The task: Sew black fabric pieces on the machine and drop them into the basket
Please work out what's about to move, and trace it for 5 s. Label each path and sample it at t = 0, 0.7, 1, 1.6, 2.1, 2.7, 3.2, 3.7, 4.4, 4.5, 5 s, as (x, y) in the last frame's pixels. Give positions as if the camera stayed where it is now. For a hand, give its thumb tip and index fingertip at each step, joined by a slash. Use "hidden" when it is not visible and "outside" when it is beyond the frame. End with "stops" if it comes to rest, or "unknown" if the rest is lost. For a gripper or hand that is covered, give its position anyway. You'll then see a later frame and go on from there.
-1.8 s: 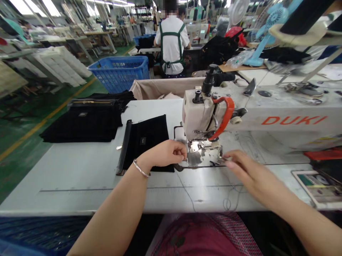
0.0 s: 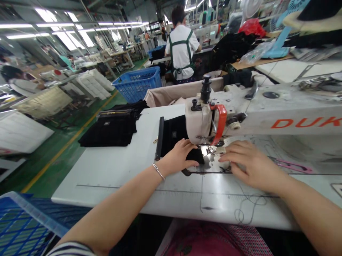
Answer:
black zippered fabric pouch: (177, 139) (175, 136) (177, 136) (178, 134) (177, 132) (177, 131) (176, 130) (175, 129) (176, 192) (176, 192) (172, 180)
left hand: (200, 165)/(199, 149) (195, 158)/(200, 157) (197, 160)/(201, 160) (194, 155)/(201, 158) (194, 154)/(200, 155) (193, 153)/(199, 154) (193, 150)/(199, 151) (190, 148)/(199, 147) (197, 166)/(202, 159) (198, 167)/(203, 159) (212, 218)/(211, 189)
right hand: (231, 166)/(220, 163) (211, 165)/(207, 162) (210, 166)/(201, 160) (210, 165)/(202, 160) (211, 163)/(204, 158) (215, 157)/(211, 155) (216, 157)/(213, 154) (217, 155)/(215, 154) (212, 162)/(208, 159) (211, 167)/(205, 165) (226, 200)/(223, 205)

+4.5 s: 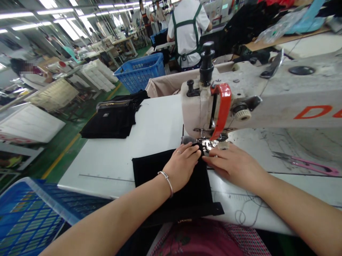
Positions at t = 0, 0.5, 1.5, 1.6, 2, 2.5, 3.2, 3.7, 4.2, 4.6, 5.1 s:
black zippered fabric pouch: (174, 186) (171, 175) (170, 156) (171, 152) (170, 140) (173, 134) (172, 134) (172, 133) (172, 134) (172, 133) (175, 132)
left hand: (198, 162)/(203, 154) (209, 218)/(210, 187) (204, 184)/(206, 171) (202, 178)/(205, 166) (201, 161)/(203, 153) (196, 156)/(199, 156) (200, 150)/(201, 151) (199, 148)/(201, 148) (199, 147)/(200, 148) (201, 150)/(201, 151) (203, 151)/(202, 143)
right hand: (212, 163)/(206, 160) (226, 199)/(222, 204) (216, 175)/(201, 168) (216, 171)/(201, 164) (214, 161)/(204, 153) (214, 155)/(219, 159) (210, 155)/(205, 152) (210, 153)/(206, 151) (210, 153)/(206, 149) (212, 155)/(206, 150) unknown

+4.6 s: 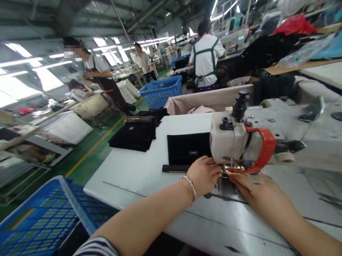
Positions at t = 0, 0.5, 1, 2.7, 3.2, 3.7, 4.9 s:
black zippered fabric pouch: (191, 151) (194, 151) (163, 213) outside hidden hidden hidden
black zippered fabric pouch: (133, 133) (133, 133) (133, 133) (133, 133) (130, 135) (125, 147) (171, 206)
left hand: (223, 174)/(223, 175) (224, 175)/(222, 166) (183, 252)/(182, 242) (103, 222)/(101, 222) (144, 147)/(141, 143) (160, 171)/(159, 160) (195, 199)/(194, 194)

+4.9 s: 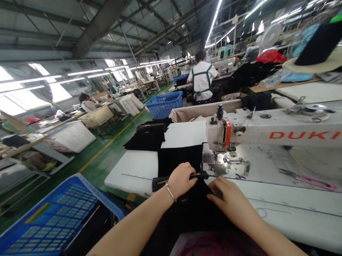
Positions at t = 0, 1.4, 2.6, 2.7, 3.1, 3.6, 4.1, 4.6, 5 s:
black zippered fabric pouch: (181, 181) (196, 208) (195, 170) (193, 168) (196, 169) (195, 167) stops
left hand: (198, 181)/(196, 177) (196, 187)/(197, 183) (211, 150)/(210, 149) (212, 151)/(212, 150) (214, 167)/(219, 162) (213, 164)/(219, 161) (213, 164)/(219, 162) (208, 194)/(222, 183) (207, 184)/(215, 176)
right hand: (210, 194)/(211, 192) (217, 196)/(214, 185) (220, 169)/(213, 166) (221, 170)/(214, 168) (223, 174)/(216, 172) (223, 174)/(215, 171) (221, 175)/(213, 172) (233, 167)/(231, 165) (233, 203)/(232, 199)

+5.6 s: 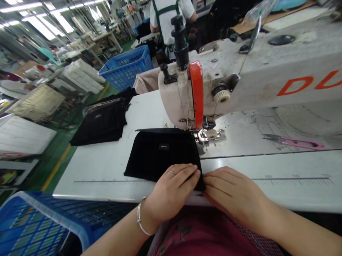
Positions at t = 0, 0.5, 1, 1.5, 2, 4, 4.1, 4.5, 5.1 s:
black zippered fabric pouch: (163, 156) (164, 156) (163, 146) (163, 146) (162, 143) (155, 120) (152, 127) (185, 192) (182, 186)
left hand: (193, 185)/(202, 174) (197, 190)/(206, 181) (196, 174)/(202, 169) (193, 178)/(201, 176) (192, 175)/(199, 176) (184, 128)/(190, 127) (184, 132)/(190, 130) (189, 150)/(197, 144) (199, 189)/(198, 151)
right hand: (210, 195)/(203, 194) (214, 199)/(204, 199) (208, 185)/(199, 183) (210, 184)/(209, 186) (209, 180)/(198, 175) (210, 145)/(210, 142) (210, 144)/(209, 141) (207, 153)/(199, 151) (209, 160)/(200, 155)

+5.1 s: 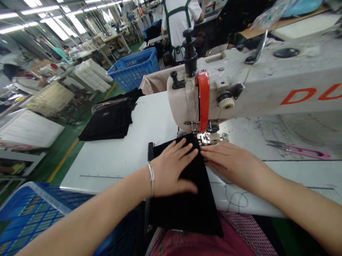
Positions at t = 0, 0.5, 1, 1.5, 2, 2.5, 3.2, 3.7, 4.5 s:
black zippered fabric pouch: (183, 186) (173, 176) (169, 175) (173, 181) (174, 181) (174, 177) (173, 149) (173, 133) (171, 117)
left hand: (200, 191)/(200, 153) (152, 204)/(165, 193) (145, 191)/(158, 183) (188, 230)/(199, 219) (200, 239)/(208, 232) (200, 230)/(206, 231) (198, 190)/(203, 186) (194, 162)/(200, 163) (190, 137)/(195, 139)
right hand: (211, 162)/(202, 157) (211, 222)/(198, 214) (193, 162)/(193, 163) (200, 231)/(203, 235) (207, 239)/(208, 248) (224, 242)/(207, 229) (214, 197)/(202, 187) (208, 169)/(199, 163) (205, 154)/(200, 150)

